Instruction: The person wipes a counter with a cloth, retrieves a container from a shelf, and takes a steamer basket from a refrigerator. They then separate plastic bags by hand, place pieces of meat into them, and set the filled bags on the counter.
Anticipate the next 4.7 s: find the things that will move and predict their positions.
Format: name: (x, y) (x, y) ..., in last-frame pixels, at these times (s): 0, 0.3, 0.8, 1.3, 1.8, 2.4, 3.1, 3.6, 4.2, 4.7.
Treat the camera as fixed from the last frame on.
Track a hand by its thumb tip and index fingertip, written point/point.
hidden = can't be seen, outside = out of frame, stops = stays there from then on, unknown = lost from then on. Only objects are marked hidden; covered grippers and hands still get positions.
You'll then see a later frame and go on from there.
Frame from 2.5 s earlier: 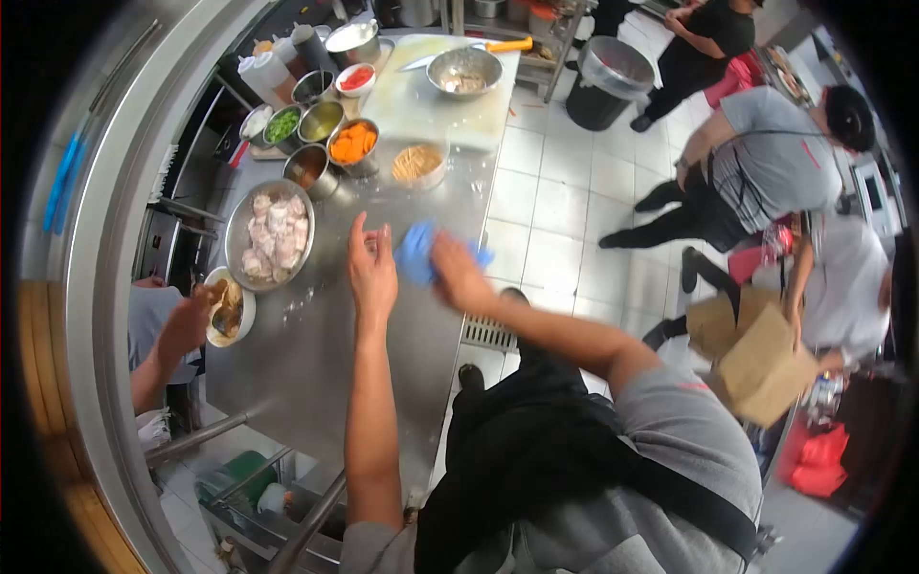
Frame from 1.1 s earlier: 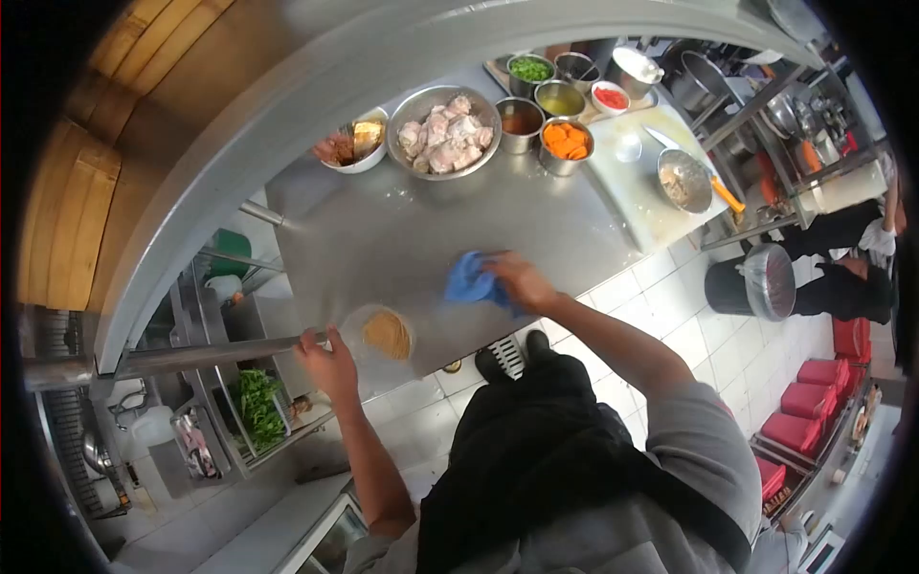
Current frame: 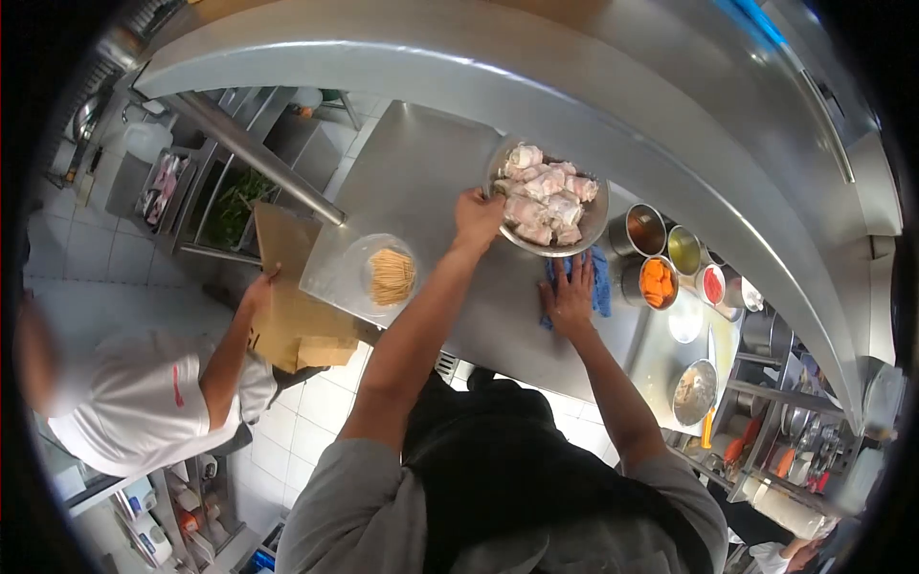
blue cleaning cloth: (580, 284) (568, 248) (539, 261) (595, 324) (600, 484) (700, 475) (595, 359) (664, 492) (692, 535) (710, 543)
large steel bowl of raw meat: (546, 197) (484, 213) (445, 222) (516, 203) (523, 209) stops
steel mixing bowl with filling residue: (694, 392) (694, 392) (694, 392) (694, 392) (694, 392) (677, 368) (492, 402) (724, 447) (815, 359) (827, 349)
left hand: (499, 190)/(498, 199) (421, 178)/(421, 189) (386, 185)/(384, 187) (456, 195)/(459, 186) (450, 222)/(448, 225) (673, 374)/(666, 373) (453, 414)/(458, 395) (725, 470)/(723, 452) (816, 371)/(813, 367) (834, 350)/(831, 349)
right hand: (541, 280)/(557, 251) (506, 218)/(514, 194) (538, 232)/(542, 214) (561, 328)/(587, 303) (609, 485)/(627, 467) (720, 475)/(717, 461) (588, 374)/(596, 355) (682, 487)/(679, 469) (697, 540)/(700, 530) (714, 546)/(714, 536)

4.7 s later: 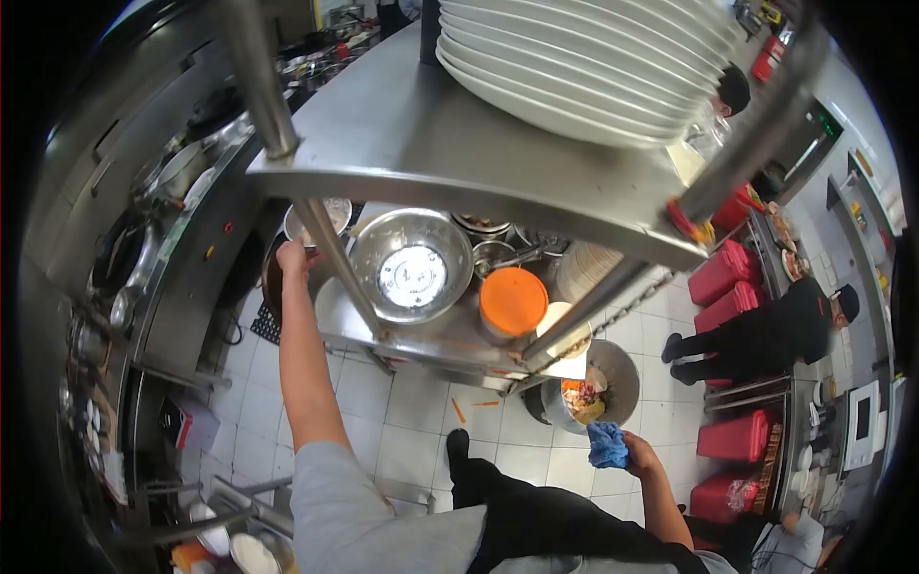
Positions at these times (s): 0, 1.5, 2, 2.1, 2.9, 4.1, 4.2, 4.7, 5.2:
blue cleaning cloth: (607, 445) (519, 482) outside outside outside hidden outside outside outside
left hand: (300, 234)/(303, 235) (528, 505)/(501, 491) outside outside unknown
right hand: (617, 434)/(601, 428) (526, 479)/(513, 474) outside outside outside unknown

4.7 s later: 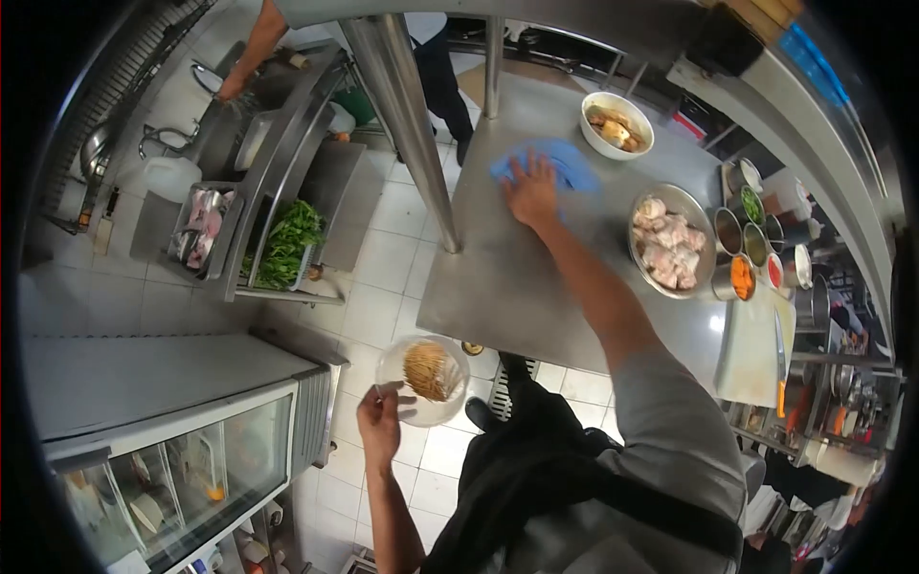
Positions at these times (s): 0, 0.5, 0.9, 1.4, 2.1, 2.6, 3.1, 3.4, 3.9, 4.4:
blue cleaning cloth: (546, 165) (594, 278) (692, 338) (699, 337) (699, 337) (699, 337) (699, 337) (699, 337) (699, 337) hidden
clear plastic tub of tan sticks: (424, 377) (435, 378) (509, 359) (530, 313) (552, 305) (569, 316) (565, 319) (463, 347) (127, 210) hidden
clear round plastic lid: hidden hidden hidden (765, 318) (748, 373) (575, 310) (567, 314) (462, 339) (124, 205) hidden
left hand: (392, 386)/(401, 382) (394, 386)/(409, 384) (471, 360)/(475, 361) (501, 316)/(498, 324) (521, 303)/(514, 309) (527, 304)/(524, 285) (544, 317)/(546, 293) (431, 351)/(411, 306) (143, 250)/(111, 229) unknown
right hand: (504, 175)/(513, 153) (579, 314)/(580, 293) (668, 350)/(682, 339) (748, 320)/(758, 314) (740, 393)/(748, 397) (615, 296)/(613, 294) (593, 288)/(584, 289) (491, 328)/(476, 306) (183, 187)/(186, 181) (278, 206)/(286, 210)

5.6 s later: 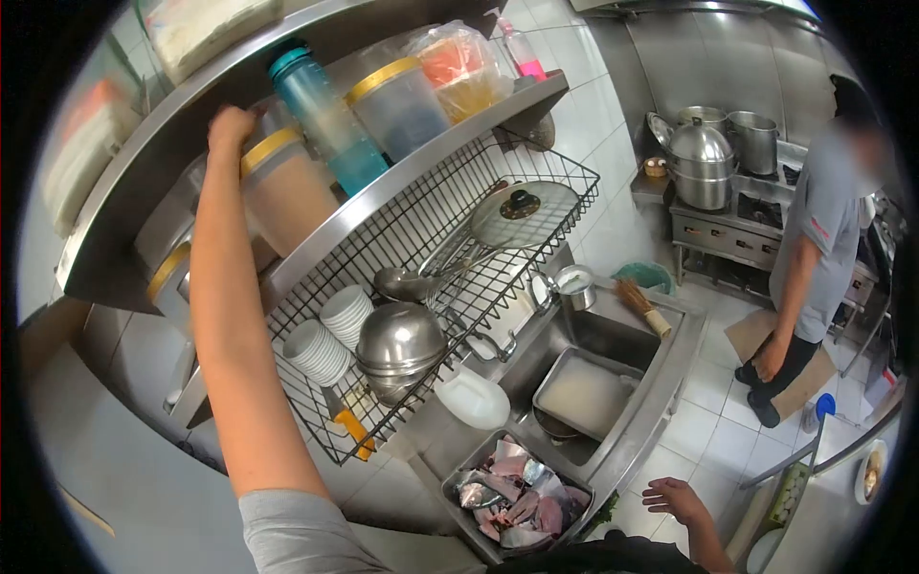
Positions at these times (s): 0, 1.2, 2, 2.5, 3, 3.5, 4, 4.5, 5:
clear plastic tub of tan sticks: (269, 119) hidden (201, 182) hidden hidden hidden hidden hidden hidden
yellow-lidded jar of tan powder: (289, 191) (289, 191) (289, 191) (289, 191) (290, 188) (240, 237) (271, 187) stops
yellow-lidded jar of white powder: hidden hidden (239, 236) (245, 221) (260, 206) (279, 189) stops
left hand: (263, 101)/(235, 113) (280, 86)/(274, 86) (213, 210)/(199, 210) (242, 175)/(242, 180) (285, 166)/(263, 128) (241, 208)/(223, 178) (254, 213)/(252, 191) (331, 220)/(346, 150) unknown
right hand: (656, 481)/(650, 484) (651, 462)/(647, 468) (640, 444)/(635, 446) (644, 455)/(637, 461) (610, 398)/(605, 398) (608, 436)/(602, 438) (600, 467)/(593, 460) outside unknown

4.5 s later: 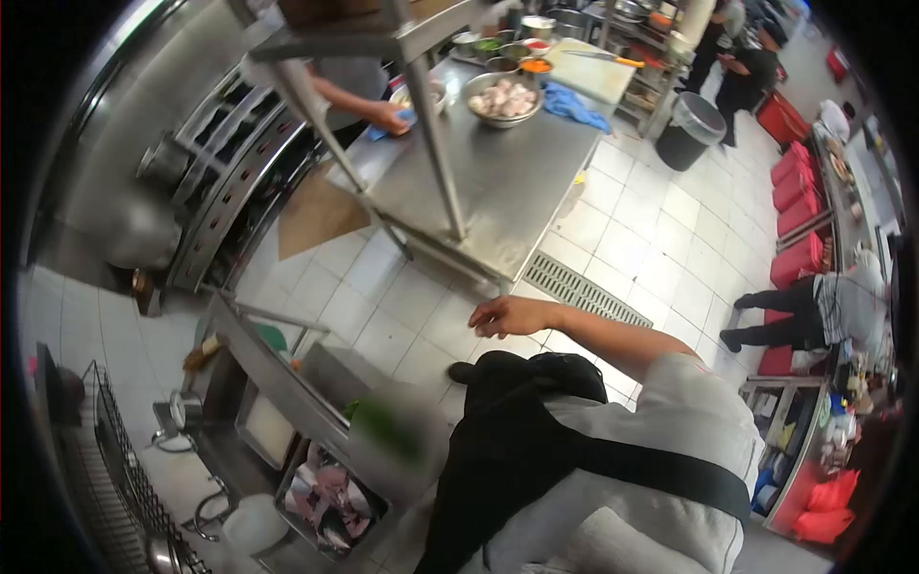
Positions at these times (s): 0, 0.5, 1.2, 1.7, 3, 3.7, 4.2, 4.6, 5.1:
small bamboo steamer basket of dumplings: hidden hidden hidden hidden hidden hidden hidden outside (545, 245)
glass refrigerator door: hidden hidden hidden hidden outside (778, 531) (757, 548) (712, 573) hidden
right hand: (480, 331)/(473, 325) (591, 170)/(592, 147) (567, 129)/(559, 118) (581, 127)/(569, 117) (563, 321)/(551, 326) unknown

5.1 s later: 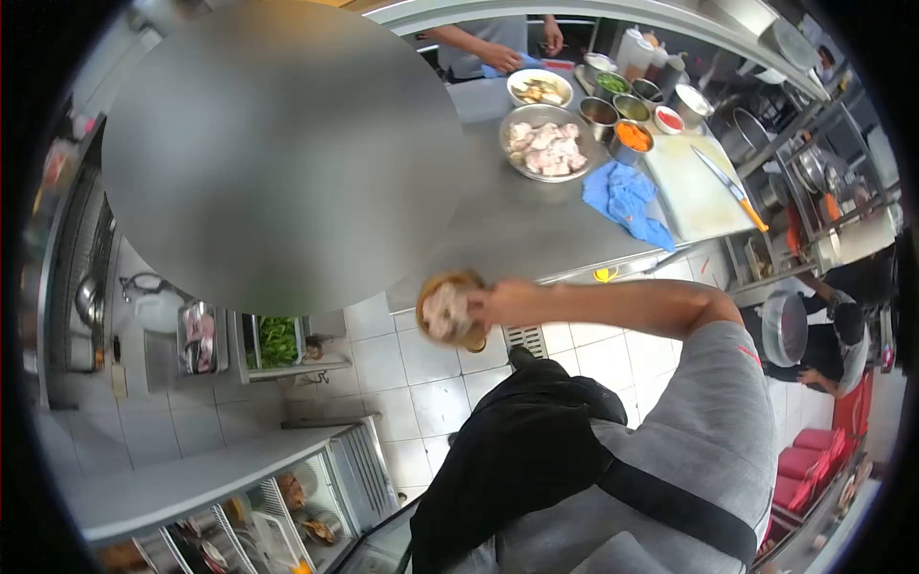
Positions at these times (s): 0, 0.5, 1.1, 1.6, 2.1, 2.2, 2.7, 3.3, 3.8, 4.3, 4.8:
blue cleaning cloth: (625, 199) (625, 199) (589, 214) (608, 202) (621, 204) (617, 206) (576, 135) (627, 206) (675, 205) (616, 212) (611, 160)
large steel bowl of raw meat: (546, 143) (546, 143) (547, 145) (506, 193) stops
small bamboo steamer basket of dumplings: (454, 309) (442, 166) (471, 121) stops
steel cup of brown sauce: (596, 116) (596, 116) (596, 116) (596, 116) (596, 116) (597, 115) (558, 90) (569, 109) (602, 111) stops
steel cup of carrot slices: (630, 139) (630, 139) (630, 139) (630, 139) (630, 139) (630, 139) (630, 139) (630, 139) (630, 139) (613, 147) (571, 123)
left hand: (443, 489)/(447, 487) (427, 376)/(435, 379) (526, 162)/(509, 161) (473, 209)/(461, 202) (583, 125)/(590, 108) (585, 129)/(587, 118) (548, 100)/(545, 94) (561, 118)/(555, 113) (604, 131)/(597, 128) (602, 134)/(599, 141) (553, 112)/(549, 116)
right hand: (489, 322)/(480, 312) (477, 210)/(479, 201) (569, 227)/(570, 206) (592, 210)/(589, 191) (602, 220)/(614, 197) (593, 220)/(604, 198) (548, 134)/(557, 119) (620, 206)/(635, 194) (689, 205)/(692, 199) (594, 223)/(605, 202) (591, 157)/(605, 142)

